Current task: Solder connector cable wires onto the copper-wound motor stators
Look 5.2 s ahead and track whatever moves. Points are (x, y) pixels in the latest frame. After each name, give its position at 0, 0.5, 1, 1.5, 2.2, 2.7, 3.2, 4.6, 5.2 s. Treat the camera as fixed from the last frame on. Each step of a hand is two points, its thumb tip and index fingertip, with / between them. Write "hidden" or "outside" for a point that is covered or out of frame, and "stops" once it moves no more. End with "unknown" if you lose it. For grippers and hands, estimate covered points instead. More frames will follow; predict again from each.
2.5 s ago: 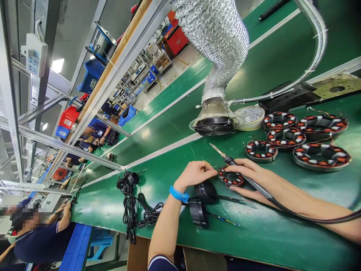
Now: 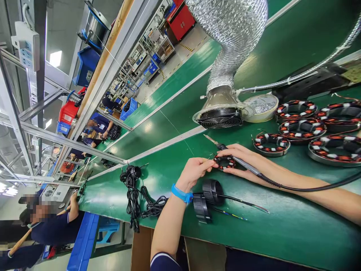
soldering iron: hidden (242, 161) (237, 158) (228, 154) (230, 154) (230, 152) (232, 158) (260, 163) (262, 157)
black round housing with connector cable: (213, 191) (210, 186) (192, 172) (198, 173) (203, 173) (205, 180) (201, 181) stops
thin solder wire: (176, 128) (173, 110) (169, 131) (177, 125) (182, 112) (183, 116) (179, 118) (167, 119) (168, 121)
left hand: (216, 158)/(215, 168) (251, 203)/(245, 210) (198, 154)/(195, 158) (211, 160)/(211, 164) (210, 159)/(214, 163) (209, 160)/(213, 161) (210, 158)/(209, 160) stops

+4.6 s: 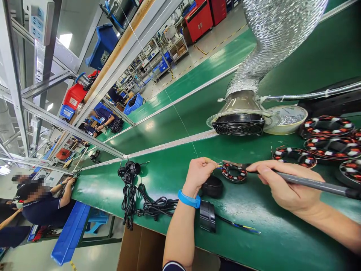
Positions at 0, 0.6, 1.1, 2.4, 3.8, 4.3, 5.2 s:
soldering iron: (285, 177) (288, 171) (289, 171) (272, 173) (263, 175) (281, 180) (285, 178)
black round housing with connector cable: (212, 186) (211, 186) (212, 185) (211, 186) (213, 192) stops
right hand: (258, 163)/(248, 170) (252, 157)/(247, 167) (255, 159)/(247, 166) (244, 162)/(236, 164) (237, 164)/(231, 161) (248, 167)/(242, 174) (256, 164)/(247, 170)

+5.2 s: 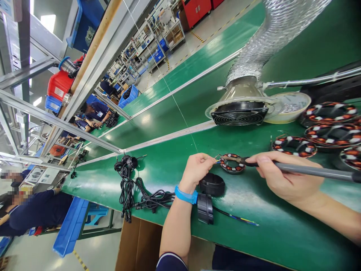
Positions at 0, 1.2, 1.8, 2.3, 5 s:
soldering iron: (287, 167) (239, 166) (244, 166) (275, 175) (278, 173)
left hand: (219, 160)/(214, 164) (230, 163)/(216, 166) (219, 160)/(213, 165) (222, 161)/(215, 166) (232, 161)/(216, 165)
right hand: (257, 154)/(247, 161) (225, 162)/(214, 152) (226, 161)/(220, 153) (245, 160)/(240, 160) (282, 168)/(254, 157)

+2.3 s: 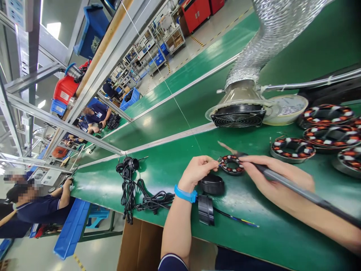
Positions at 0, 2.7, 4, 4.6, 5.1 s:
soldering iron: (274, 175) (278, 174) (290, 166) (251, 180) (251, 177)
copper-wound stator: (231, 165) (231, 163) (197, 143) stops
copper-wound stator: (292, 150) (292, 150) (281, 159) (235, 178) (236, 176)
black round housing with connector cable: (212, 184) (211, 184) (190, 159) stops
thin solder wire: (182, 113) (179, 116) (168, 122) (174, 115) (173, 113)
left hand: (223, 162)/(216, 168) (232, 162)/(217, 166) (178, 133)/(176, 138) (224, 168)/(221, 169) (222, 176)/(220, 179)
right hand: (245, 161)/(239, 161) (283, 170)/(254, 158) (275, 163)/(263, 152) (233, 181)/(228, 168) (232, 176)/(228, 164)

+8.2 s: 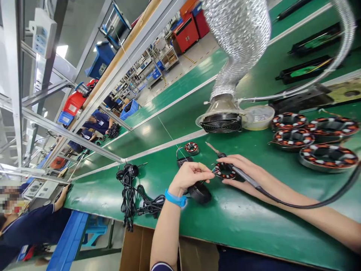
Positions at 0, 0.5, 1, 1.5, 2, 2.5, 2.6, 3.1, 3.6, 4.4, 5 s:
soldering iron: (238, 171) (236, 171) (240, 175) (238, 173) (223, 181) (228, 175) (230, 174) (238, 169) (264, 174) (250, 172) (241, 171)
copper-wound stator: (225, 171) (224, 170) (226, 171) (225, 172) (213, 177) (220, 174) (222, 172) stops
black round housing with connector cable: (200, 193) (203, 198) (203, 198) (205, 202) (207, 209) (205, 204) (204, 202) (202, 194) stops
thin solder wire: (166, 129) (165, 118) (165, 121) (164, 121) (163, 122) (169, 119) (169, 121) stops
left hand: (219, 178)/(210, 175) (221, 183)/(211, 177) (222, 177)/(213, 176) (224, 182)/(214, 179) (224, 186)/(212, 185) (228, 183)/(217, 184) (225, 180)/(216, 181) (214, 166)/(207, 170) stops
right hand: (222, 177)/(215, 162) (218, 172)/(215, 164) (219, 173)/(219, 166) (215, 174)/(214, 162) (212, 174)/(202, 168) (217, 171)/(208, 165) (220, 171)/(211, 164) (221, 164)/(215, 157) (239, 165)/(234, 170) unknown

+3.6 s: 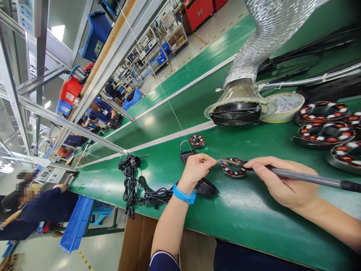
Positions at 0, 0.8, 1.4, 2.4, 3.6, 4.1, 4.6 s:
soldering iron: (282, 173) (265, 170) (254, 168) (236, 169) (284, 182) (291, 177) (241, 167)
copper-wound stator: (234, 168) (234, 168) (232, 168) (226, 167) (235, 168) (235, 168) (229, 168)
left hand: (220, 160)/(213, 164) (219, 160)/(214, 163) (220, 160)/(214, 164) (222, 164)/(216, 170) (222, 165)/(216, 171) (225, 165)/(217, 170) (230, 162)/(217, 169)

